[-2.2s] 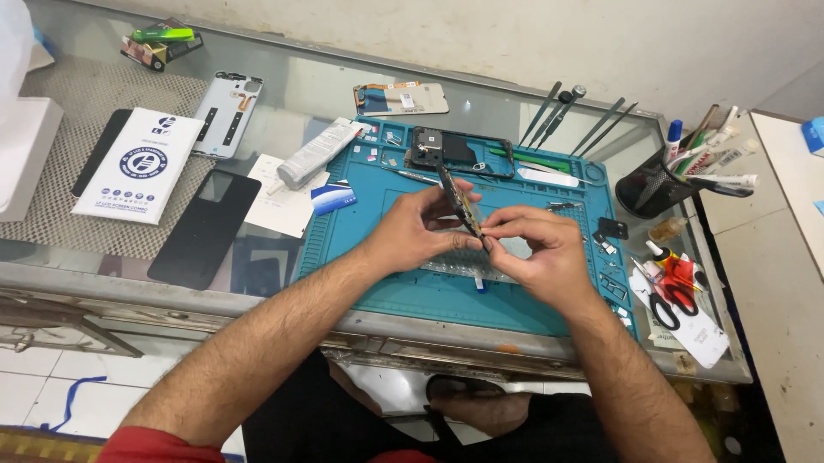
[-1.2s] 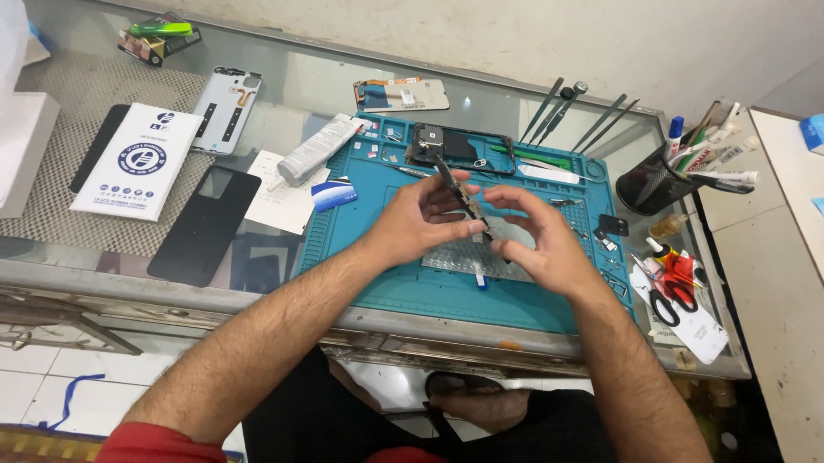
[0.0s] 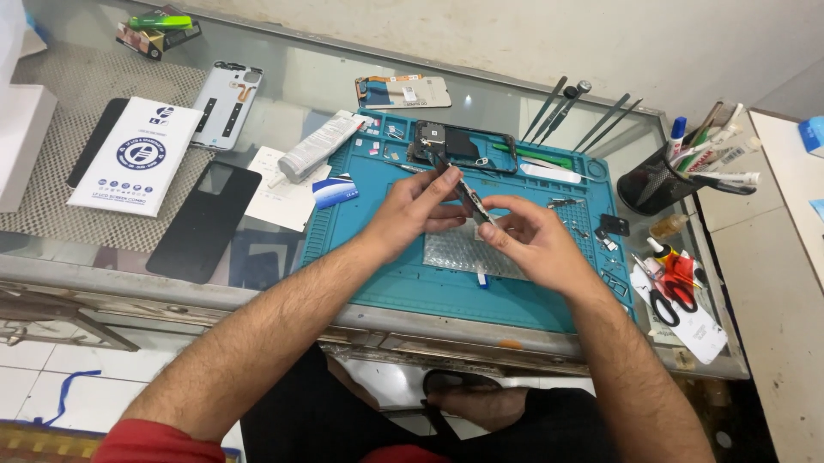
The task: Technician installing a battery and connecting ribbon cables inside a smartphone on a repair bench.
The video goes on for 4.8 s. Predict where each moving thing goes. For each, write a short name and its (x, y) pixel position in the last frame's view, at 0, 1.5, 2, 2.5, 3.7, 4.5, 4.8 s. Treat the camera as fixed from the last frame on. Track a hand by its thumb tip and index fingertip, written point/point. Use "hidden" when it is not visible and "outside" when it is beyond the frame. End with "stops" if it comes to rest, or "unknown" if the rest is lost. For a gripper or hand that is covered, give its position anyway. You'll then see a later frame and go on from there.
left hand: (460, 170)/(460, 174) (444, 175)/(469, 176) (435, 165)/(469, 166) (436, 163)/(473, 168) (427, 157)/(471, 167) (439, 156)/(456, 160) (440, 159)/(453, 159)
right hand: (484, 232)/(482, 206) (529, 384)/(552, 357) unknown

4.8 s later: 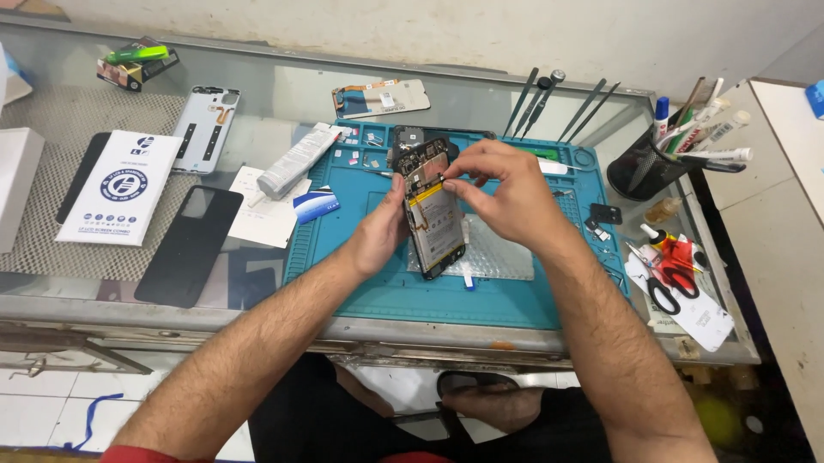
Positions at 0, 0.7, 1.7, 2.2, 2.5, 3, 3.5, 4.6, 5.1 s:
opened smartphone with battery: (430, 210) (432, 210) (432, 208) (430, 206) (430, 208) (431, 208) (432, 208) (429, 207) (411, 189)
left hand: (404, 167)/(426, 163) (407, 170)/(418, 155) (407, 173)/(434, 159) (417, 172)/(443, 172) (417, 161)/(442, 165) (410, 168)/(445, 152) (406, 175)/(444, 158) (390, 168)/(442, 162) (366, 157)/(424, 151)
right hand: (450, 182)/(444, 174) (454, 182)/(450, 175) (446, 185)/(456, 158) (456, 177)/(460, 142) (449, 178)/(447, 152) (447, 178)/(447, 152) (447, 177)/(447, 153) (437, 189)/(448, 145) (409, 215)/(404, 194)

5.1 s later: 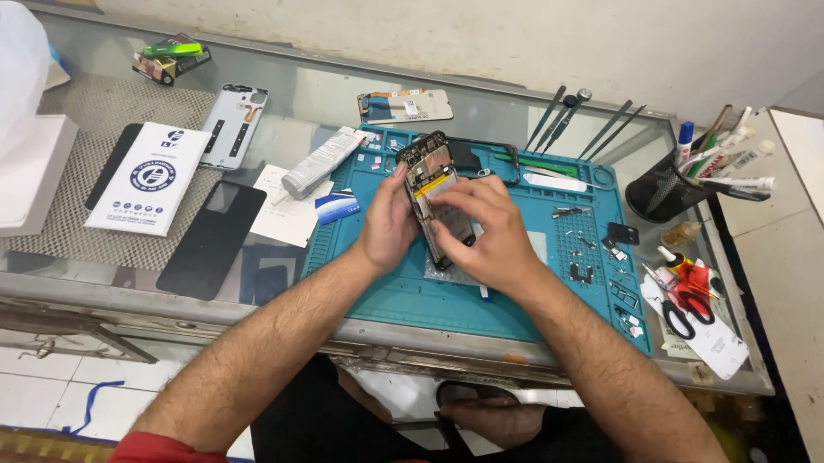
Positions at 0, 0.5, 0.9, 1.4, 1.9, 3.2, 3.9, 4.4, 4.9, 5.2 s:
left hand: (394, 163)/(449, 161) (401, 164)/(458, 165) (405, 169)/(460, 166) (406, 166)/(463, 170) (404, 169)/(462, 173) (410, 167)/(473, 172) (435, 172)/(453, 161) (443, 170)/(468, 162) (428, 170)/(457, 166) (422, 164)/(448, 160)
right hand: (432, 222)/(429, 202) (435, 221)/(434, 200) (431, 227)/(438, 208) (439, 220)/(446, 206) (442, 222)/(453, 205) (441, 200)/(439, 194) (439, 208)/(440, 197) (439, 209)/(444, 199) (437, 206)/(443, 200) (435, 204)/(444, 192)

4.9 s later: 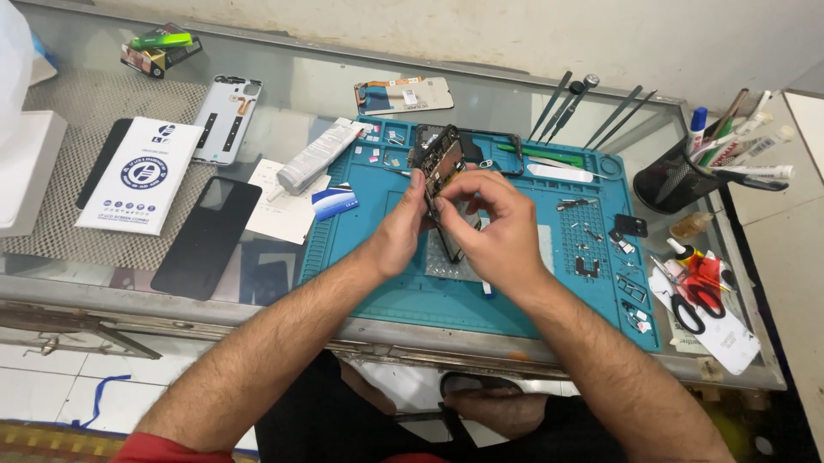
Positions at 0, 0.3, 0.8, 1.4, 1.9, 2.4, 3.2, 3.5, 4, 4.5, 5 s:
opened smartphone with battery: (444, 185) (441, 188) (434, 189) (437, 193) (422, 197) (439, 236) (477, 246) (493, 244) (424, 166) (448, 228) (472, 243)
small thin flex cable: hidden hidden (433, 210) (451, 199) (546, 121) (570, 186) (566, 188) (573, 186) (511, 240) (526, 273) hidden
bubble wrap sheet: (453, 268) (453, 268) (453, 268) (453, 268) (453, 268) (453, 268) (453, 268) (453, 268) (516, 267) (581, 279) (581, 279)
left hand: (426, 165)/(457, 159) (419, 159)/(447, 153) (394, 158)/(457, 161) (388, 152)/(448, 153) (400, 142)/(424, 149) (474, 206)/(466, 202) (516, 246)/(511, 215) (495, 273)/(508, 200) (436, 153)/(449, 137) (416, 190)/(470, 192) (430, 204)/(498, 206)
right hand: (436, 202)/(442, 196) (434, 200)/(443, 187) (443, 221)/(444, 199) (452, 212)/(452, 186) (547, 145)/(557, 126) (577, 198)/(583, 187) (577, 201)/(581, 191) (581, 200)/(585, 189) (532, 241)/(529, 230) (519, 289)/(536, 257) (495, 304)/(503, 286)

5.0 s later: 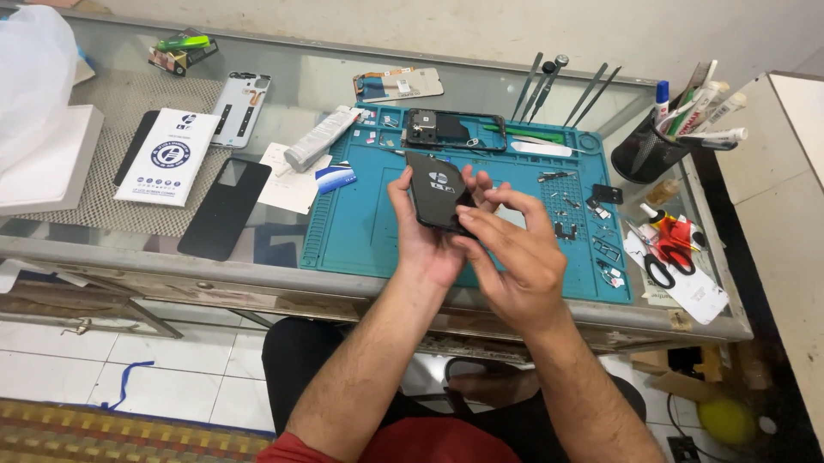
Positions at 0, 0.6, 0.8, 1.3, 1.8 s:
opened smartphone with battery: (440, 193) (459, 206) (463, 211) (465, 217) (466, 217)
left hand: (408, 166)/(468, 167) (422, 178)/(490, 177) (426, 183)/(497, 183) (428, 186)/(501, 187) (431, 187)/(498, 198)
right hand: (454, 235)/(458, 216) (463, 255)/(472, 237) (464, 262)/(477, 238) (473, 268)/(479, 254) (473, 268)/(489, 248)

